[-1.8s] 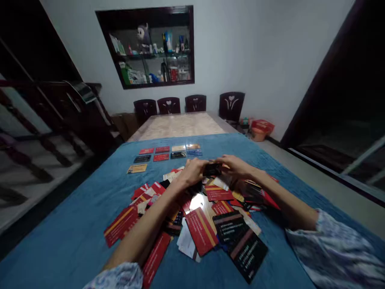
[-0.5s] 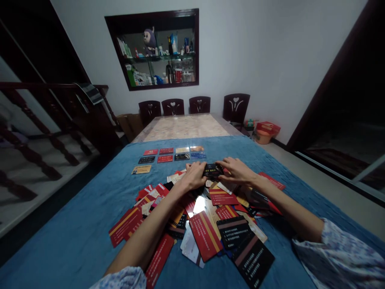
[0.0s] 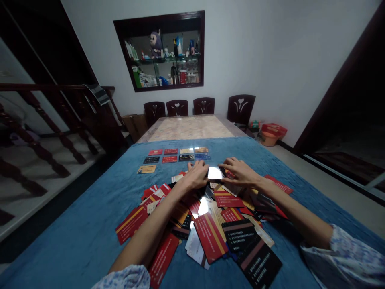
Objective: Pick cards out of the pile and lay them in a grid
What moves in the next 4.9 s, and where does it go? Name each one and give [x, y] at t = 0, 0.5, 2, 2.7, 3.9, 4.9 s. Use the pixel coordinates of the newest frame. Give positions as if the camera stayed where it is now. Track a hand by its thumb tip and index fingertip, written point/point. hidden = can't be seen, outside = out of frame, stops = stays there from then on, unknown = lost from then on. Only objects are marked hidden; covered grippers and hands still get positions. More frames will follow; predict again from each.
black card with gold lettering: [215, 173] [204, 167] [186, 156] [185, 156] hidden [187, 157]
left hand: [208, 179]/[209, 174] [196, 174]/[197, 168] [180, 162]/[183, 158] [178, 162]/[183, 159] [187, 164]/[193, 160] [217, 181]/[227, 181]
right hand: [221, 180]/[218, 169] [211, 175]/[209, 165] [192, 162]/[192, 156] [192, 162]/[192, 157] [213, 160]/[211, 157] [229, 172]/[227, 174]

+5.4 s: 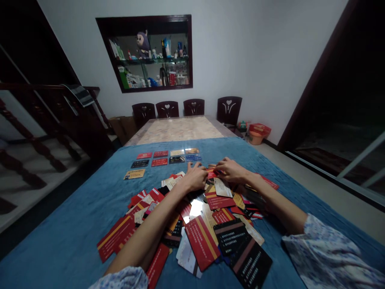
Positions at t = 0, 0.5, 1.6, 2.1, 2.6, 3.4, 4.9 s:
red card with pale lettering: [211, 173] [210, 173] [211, 166] [210, 166] [206, 165] [207, 163] [207, 168]
left hand: [206, 179]/[206, 182] [205, 179]/[204, 182] [201, 169]/[204, 173] [205, 167]/[210, 167] [200, 165]/[206, 162] [198, 163]/[201, 162] [198, 170]/[203, 163]

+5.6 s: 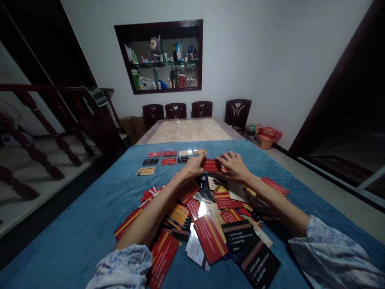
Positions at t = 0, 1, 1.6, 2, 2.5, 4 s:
red card with pale lettering: [211, 165] [189, 167] [174, 164] [168, 161] stops
left hand: [202, 169]/[207, 161] [182, 174]/[186, 167] [168, 170]/[172, 164] [161, 166]/[165, 163] [161, 166]/[166, 165] [160, 171]/[166, 168]
right hand: [218, 171]/[215, 160] [198, 172]/[193, 163] [183, 168]/[181, 163] [176, 165]/[174, 160] [175, 165]/[174, 161] [176, 169]/[174, 166]

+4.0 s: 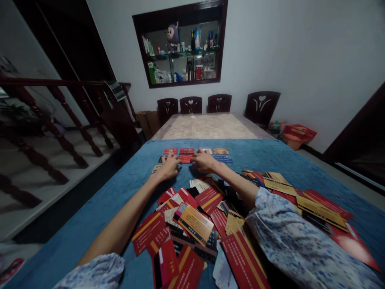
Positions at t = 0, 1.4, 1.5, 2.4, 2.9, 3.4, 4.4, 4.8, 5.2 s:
red card with gold emblem: [187, 198] [185, 191] [184, 189] [183, 177] [185, 175] [187, 176] [188, 177] [187, 177] [187, 170]
left hand: [177, 169]/[183, 166] [179, 181]/[179, 181] [179, 180]/[178, 180] [175, 172]/[176, 173] [177, 171]/[177, 171] [181, 174]/[179, 176] [185, 176]/[190, 170] [186, 172]/[186, 170] [183, 171]/[182, 169]
right hand: [194, 168]/[191, 165] [192, 181]/[189, 181] [192, 180]/[189, 180] [192, 183]/[188, 172] [196, 174]/[191, 170] [198, 174]/[194, 174] [194, 174]/[194, 176] [198, 173]/[192, 171] [197, 177]/[191, 170]

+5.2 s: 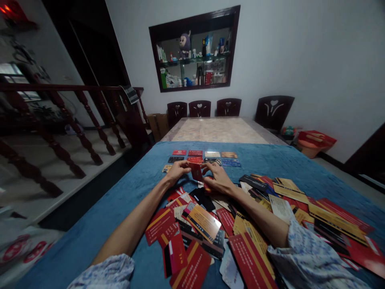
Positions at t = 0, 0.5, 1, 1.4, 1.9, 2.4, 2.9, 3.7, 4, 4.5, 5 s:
red card with gold emblem: [196, 171] [197, 169] [196, 169] [195, 171] [194, 169] [189, 163] [181, 154] stops
left hand: [192, 171]/[192, 169] [189, 172]/[190, 166] [187, 172]/[192, 167] [189, 176]/[194, 167] [189, 177]/[193, 166] [182, 170]/[187, 160] [175, 161]/[180, 154] [174, 155]/[177, 153] [174, 156]/[177, 155] [174, 156]/[177, 155] [173, 155]/[178, 149]
right hand: [206, 178]/[200, 170] [206, 173]/[203, 173] [204, 174]/[198, 166] [206, 174]/[199, 166] [202, 175]/[201, 168] [196, 169]/[196, 161] [188, 162]/[189, 155] [184, 156]/[185, 152] [184, 155]/[185, 154] [184, 155]/[184, 153] [185, 154]/[184, 150]

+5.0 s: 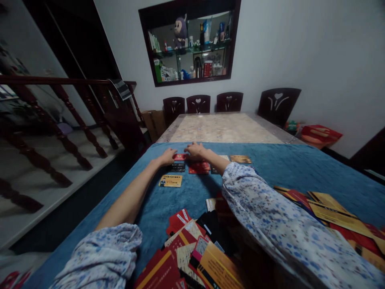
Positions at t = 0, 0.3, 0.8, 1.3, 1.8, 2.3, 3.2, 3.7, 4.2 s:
red card with gold stripe: [233, 214] [233, 214] [233, 214] [233, 214] [234, 211] [235, 211] [233, 202] [229, 193] [227, 189]
left hand: [171, 160]/[177, 153] [171, 160]/[177, 152] [183, 168]/[191, 162] [205, 188]/[214, 185] [222, 212]/[223, 213] [219, 216]/[221, 216] [218, 199]/[219, 205] [213, 197]/[225, 186] [212, 193]/[222, 182]
right hand: [185, 159]/[184, 154] [194, 158]/[191, 154] [210, 166]/[207, 165] [235, 187]/[231, 186] [243, 216]/[237, 205] [245, 220]/[240, 209] [244, 199]/[234, 198] [241, 194]/[226, 183] [236, 193]/[225, 177]

